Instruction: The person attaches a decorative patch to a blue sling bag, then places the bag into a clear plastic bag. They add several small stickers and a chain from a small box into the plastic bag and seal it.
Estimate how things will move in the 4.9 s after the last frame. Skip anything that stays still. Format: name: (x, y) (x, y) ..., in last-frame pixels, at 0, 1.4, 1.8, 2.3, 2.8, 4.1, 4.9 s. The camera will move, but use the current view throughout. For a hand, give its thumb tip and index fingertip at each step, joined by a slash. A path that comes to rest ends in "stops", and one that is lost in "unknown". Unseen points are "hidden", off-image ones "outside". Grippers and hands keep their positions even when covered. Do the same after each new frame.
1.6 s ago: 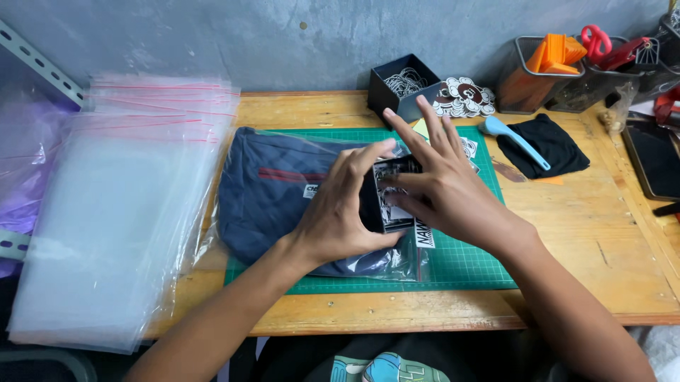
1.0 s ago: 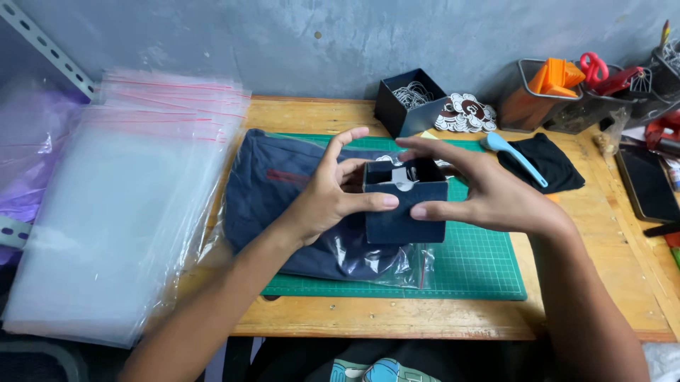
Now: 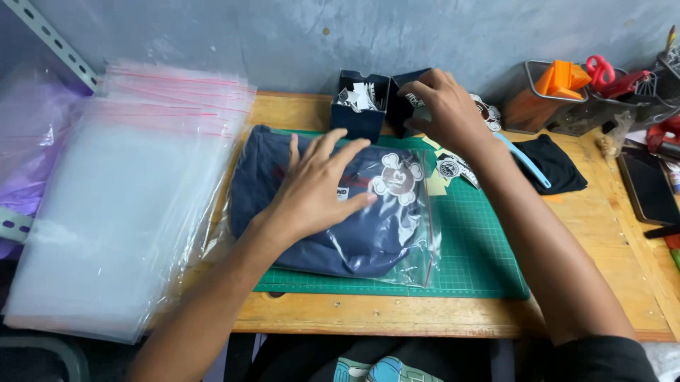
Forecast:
small black-and-white round-logo stickers: (449, 168) (449, 168) (489, 151) (487, 149) (494, 148) (385, 201) hidden
left hand: (368, 200)/(368, 143) (399, 204)/(389, 153) unknown
right hand: (410, 127)/(401, 92) (468, 170)/(476, 150) (478, 155)/(484, 144) (489, 143)/(491, 137) (498, 143)/(502, 131) (381, 201)/(380, 197) (395, 194)/(382, 189)

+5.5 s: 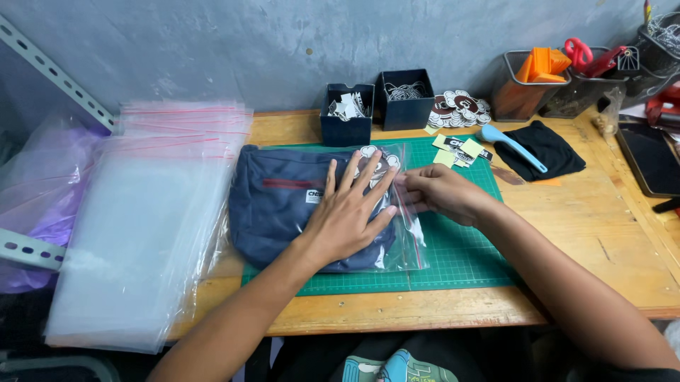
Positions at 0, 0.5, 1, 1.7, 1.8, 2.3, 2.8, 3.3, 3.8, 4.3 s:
left hand: (393, 210)/(395, 170) (402, 215)/(399, 178) (408, 222)/(399, 187) (412, 222)/(406, 185) (413, 223)/(406, 188) (414, 206)/(401, 170) (389, 158)/(386, 138) (409, 150)/(412, 145) (403, 144)/(408, 145) (404, 144)/(406, 146)
right hand: (396, 180)/(383, 181) (405, 163)/(403, 152) (415, 157)/(412, 157) (404, 153)/(401, 155) (405, 150)/(403, 157) (406, 150)/(405, 154) (409, 149)/(407, 151) (412, 155)/(410, 155) stops

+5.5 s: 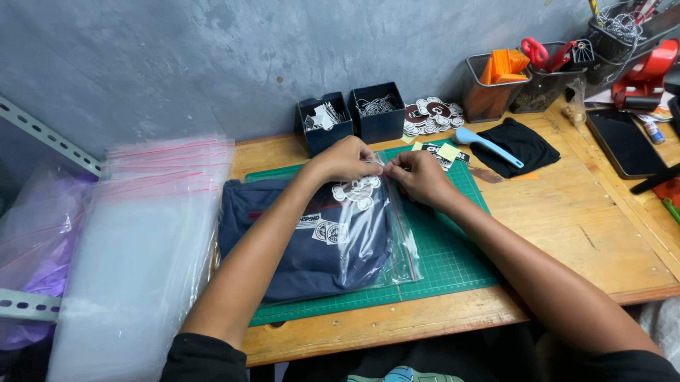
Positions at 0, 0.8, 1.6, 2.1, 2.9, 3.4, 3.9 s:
clear zip bag containing blue sling bag: (314, 230) (316, 231) (317, 228) (319, 228) (321, 224) (326, 222) (324, 227)
left hand: (378, 171)/(375, 171) (382, 160)/(380, 163) (380, 152)/(382, 154) (380, 148)/(380, 151) (374, 140)/(377, 143) (382, 138)/(384, 141) (383, 142)/(384, 146)
right hand: (389, 168)/(388, 176) (389, 168)/(388, 175) (390, 164)/(388, 176) (389, 162)/(391, 171) (396, 191)/(403, 201) (417, 228)/(423, 237) (426, 260)/(431, 267)

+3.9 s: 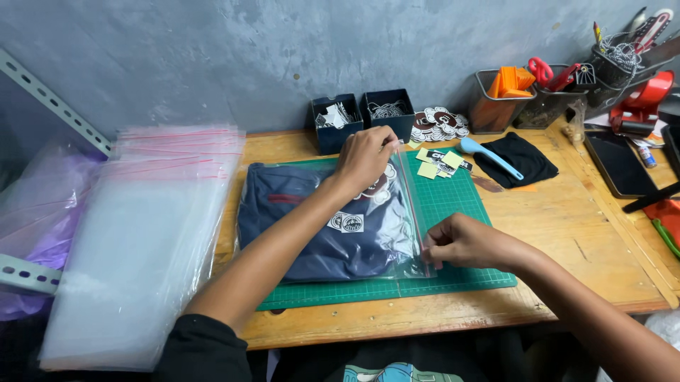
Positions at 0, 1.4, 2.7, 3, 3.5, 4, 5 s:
left hand: (395, 142)/(395, 147) (330, 253)/(315, 186) (329, 254)/(312, 189) (325, 245)/(294, 175) (329, 270)/(297, 189) (328, 254)/(297, 184) (369, 223)/(376, 191)
right hand: (429, 258)/(433, 265) (330, 228)/(333, 184) (332, 236)/(335, 193) (331, 238)/(327, 180) (309, 243)/(302, 196) (314, 253)/(302, 200) (419, 234)/(430, 246)

